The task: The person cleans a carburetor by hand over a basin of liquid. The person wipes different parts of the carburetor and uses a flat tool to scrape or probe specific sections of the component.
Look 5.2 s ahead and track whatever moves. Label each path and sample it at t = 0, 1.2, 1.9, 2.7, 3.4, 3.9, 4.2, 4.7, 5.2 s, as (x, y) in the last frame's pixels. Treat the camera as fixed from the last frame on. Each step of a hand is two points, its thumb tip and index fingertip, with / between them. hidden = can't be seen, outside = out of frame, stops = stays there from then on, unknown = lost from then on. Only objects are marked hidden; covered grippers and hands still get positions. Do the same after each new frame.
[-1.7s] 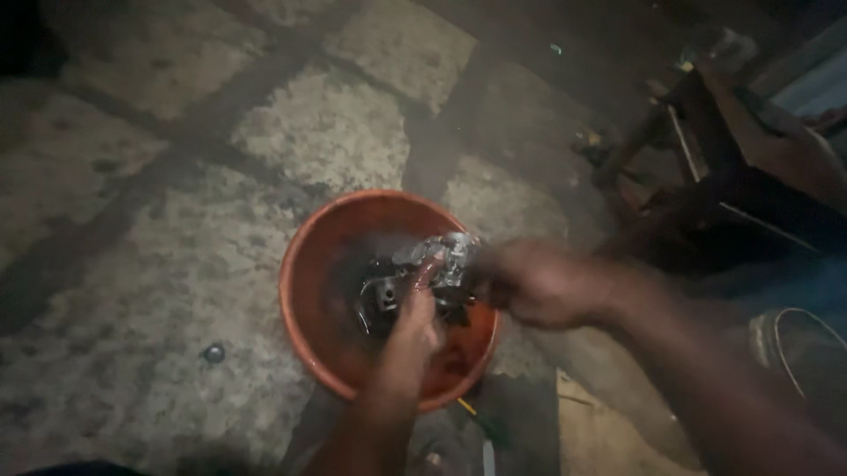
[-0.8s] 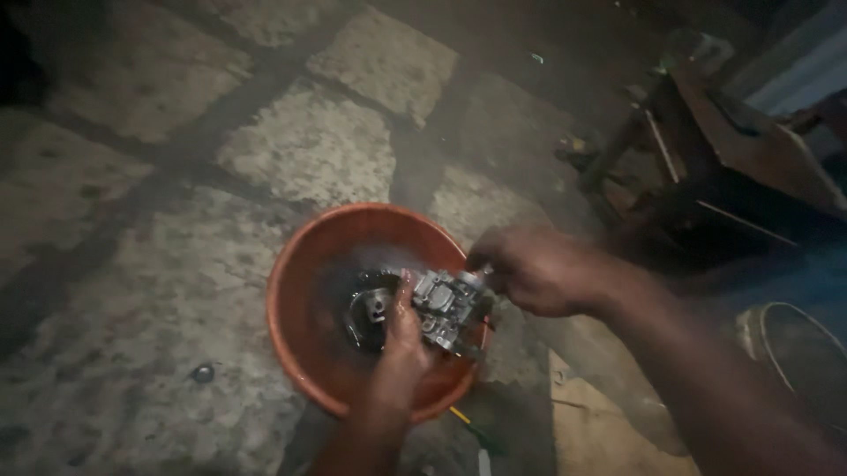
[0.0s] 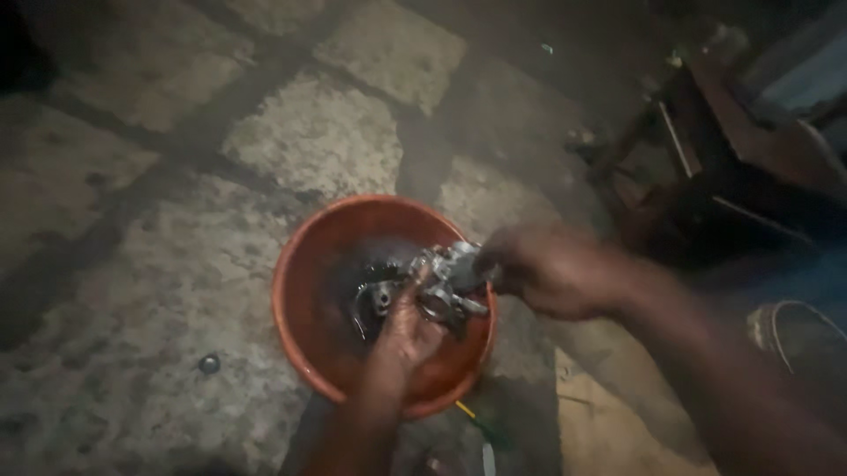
metal carburetor: (447, 282) (463, 293) (454, 285) (451, 295) (460, 288) (471, 284) (452, 276) (457, 288) (452, 315)
clear plastic bottle: (609, 364) (622, 369) (615, 378) (616, 376) (615, 376) (638, 370) (625, 367) stops
left hand: (417, 265)/(445, 264) (430, 281)/(436, 273) (443, 279)/(458, 281) (450, 286)/(462, 292) (424, 277)/(461, 290) (450, 309)/(449, 289) (415, 277)/(446, 270) (421, 281)/(437, 276) (414, 291)/(440, 284)
right hand: (490, 290)/(474, 268) (514, 286)/(494, 263) (480, 312)/(467, 300) (506, 300)/(478, 285) (502, 294)/(474, 269) (524, 278)/(508, 258) (502, 283)/(489, 283) (509, 295)/(481, 266) (513, 286)/(477, 260)

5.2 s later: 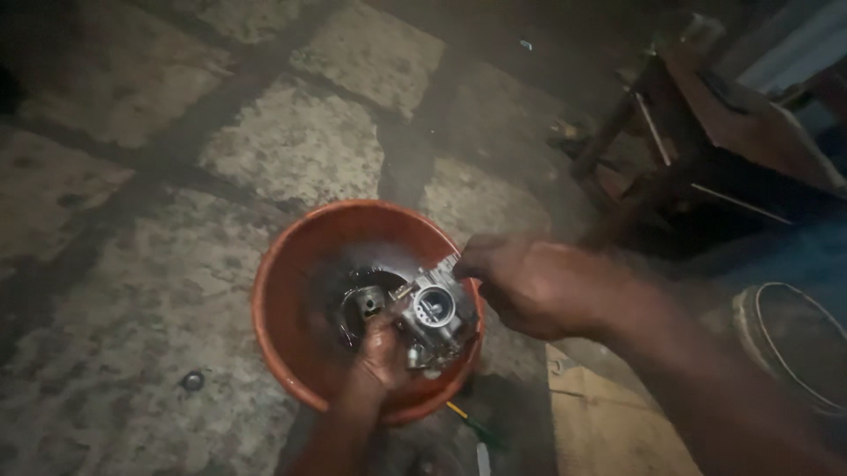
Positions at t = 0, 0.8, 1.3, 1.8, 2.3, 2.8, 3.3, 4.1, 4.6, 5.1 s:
metal carburetor: (435, 315) (430, 298) (433, 290) (438, 289) (427, 283) (425, 324) (402, 288) (408, 272) (397, 288) (392, 283)
clear plastic bottle: (602, 364) (582, 357) (586, 367) (594, 368) (600, 364) (623, 352) (629, 380) (620, 365) (594, 354) (577, 350)
left hand: (395, 293)/(422, 284) (399, 298)/(437, 294) (404, 298)/(443, 295) (418, 297)/(446, 293) (410, 273)/(407, 273) (454, 284)/(428, 248) (450, 319)/(406, 271) (350, 272)/(405, 261) (338, 285)/(389, 273) (339, 284)/(408, 279)
right hand: (489, 285)/(452, 260) (478, 294)/(454, 285) (475, 304)/(454, 299) (495, 296)/(466, 276) (496, 297)/(462, 275) (527, 285)/(498, 266) (530, 309)/(486, 284) (510, 295)/(471, 271) (482, 298)/(456, 280) (476, 307)/(446, 295)

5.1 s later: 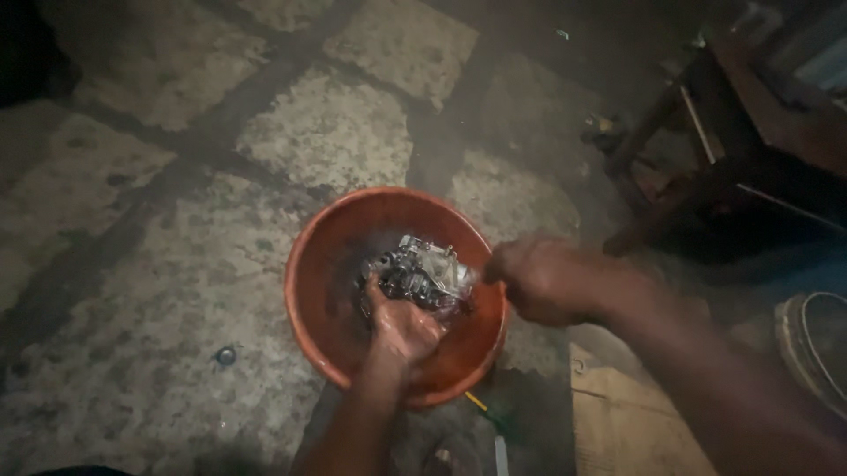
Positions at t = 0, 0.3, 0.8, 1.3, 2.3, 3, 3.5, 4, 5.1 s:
metal carburetor: (423, 275) (428, 275) (448, 278) (467, 280) (473, 254) (457, 267) (456, 287) (468, 298) (467, 294)
clear plastic bottle: (613, 352) (613, 350) (619, 362) (622, 350) (632, 343) (607, 342) (609, 344) (610, 349) (605, 351)
left hand: (372, 274)/(439, 272) (381, 275)/(435, 278) (430, 288)/(450, 280) (482, 313)/(451, 260) (426, 253)/(454, 242) (438, 272)/(467, 271) (427, 281)/(464, 287) (450, 285)/(473, 295) (428, 284)/(475, 309)
right hand: (509, 302)/(478, 289) (510, 283)/(487, 266) (506, 293)/(478, 269) (524, 276)/(491, 265) (526, 261)/(502, 242) (491, 274)/(475, 260) (507, 291)/(475, 273) (498, 293)/(473, 272) (499, 309)/(478, 294)

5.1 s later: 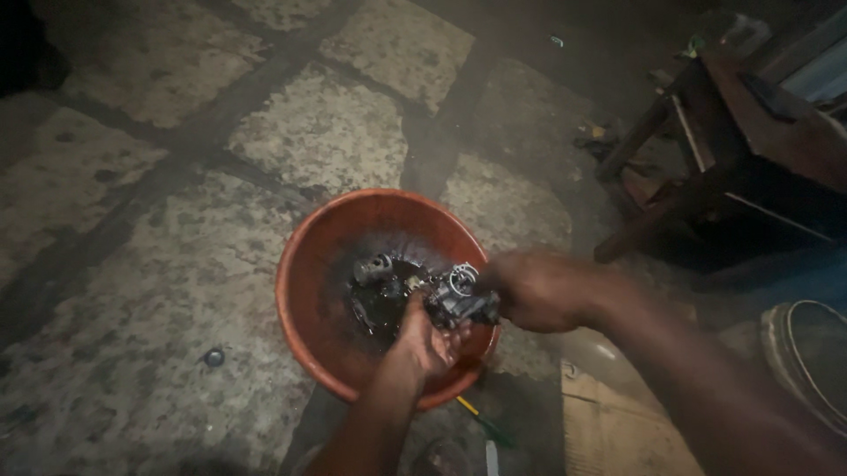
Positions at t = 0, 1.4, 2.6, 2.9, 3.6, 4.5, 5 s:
metal carburetor: (459, 296) (470, 290) (443, 251) (450, 257) (462, 263) (459, 257) (450, 258)
clear plastic bottle: (598, 357) (635, 319) (630, 315) (635, 316) (652, 321) stops
left hand: (421, 286)/(467, 311) (470, 287)/(466, 291) (434, 252)/(430, 241) (447, 258)/(443, 243) (456, 296)/(450, 249) (455, 270)/(446, 250) (441, 275)/(429, 248)
right hand: (492, 313)/(471, 297) (599, 287)/(603, 274) (599, 311)/(597, 275) (594, 289)/(613, 261) (475, 303)/(469, 280) (473, 300)/(487, 260) (492, 272)/(482, 263)

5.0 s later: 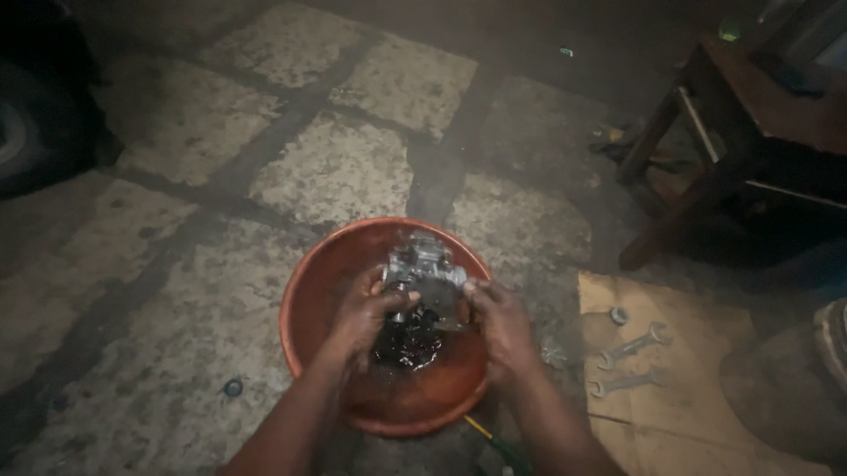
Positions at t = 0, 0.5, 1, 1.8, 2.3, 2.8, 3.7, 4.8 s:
metal carburetor: (426, 278) (438, 274) (436, 276) (428, 297) (443, 272) (462, 280) (456, 315) (411, 307)
left hand: (413, 295)/(406, 271) (439, 296)/(413, 236) (433, 323)/(402, 247) (412, 304)/(401, 255) (443, 302)/(409, 232) (444, 315)/(454, 233) (437, 333)/(417, 290) (386, 253)/(398, 278)
right hand: (470, 288)/(462, 280) (488, 281)/(469, 283) (465, 295)/(466, 296) (446, 314)/(447, 316) (476, 301)/(468, 291) (503, 266)/(469, 266) (470, 294)/(469, 294) (408, 349)/(437, 285)

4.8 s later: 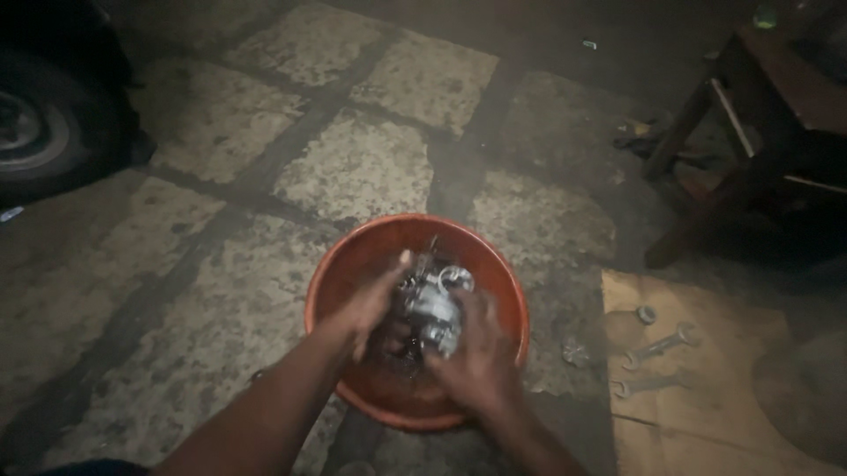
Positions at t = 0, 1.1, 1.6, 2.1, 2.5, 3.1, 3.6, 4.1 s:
metal carburetor: (434, 304) (417, 330) (412, 331) (405, 324) (405, 326) (409, 322) (448, 283) (480, 239)
small flat scraping tool: hidden hidden hidden (392, 249) (385, 258) (392, 257) (426, 266) (415, 231)
left hand: (410, 251)/(421, 277) (399, 283)/(411, 262) (387, 294)/(408, 267) (391, 249)/(391, 242) (385, 258)/(378, 262) (385, 275)/(381, 278) (404, 250)/(398, 247) (419, 263)/(424, 224)
right hand: (431, 346)/(461, 283) (417, 371)/(420, 307) (412, 384)/(413, 307) (409, 374)/(407, 300) (412, 374)/(404, 316) (406, 387)/(406, 322) (488, 294)/(463, 303) (488, 278)/(519, 245)

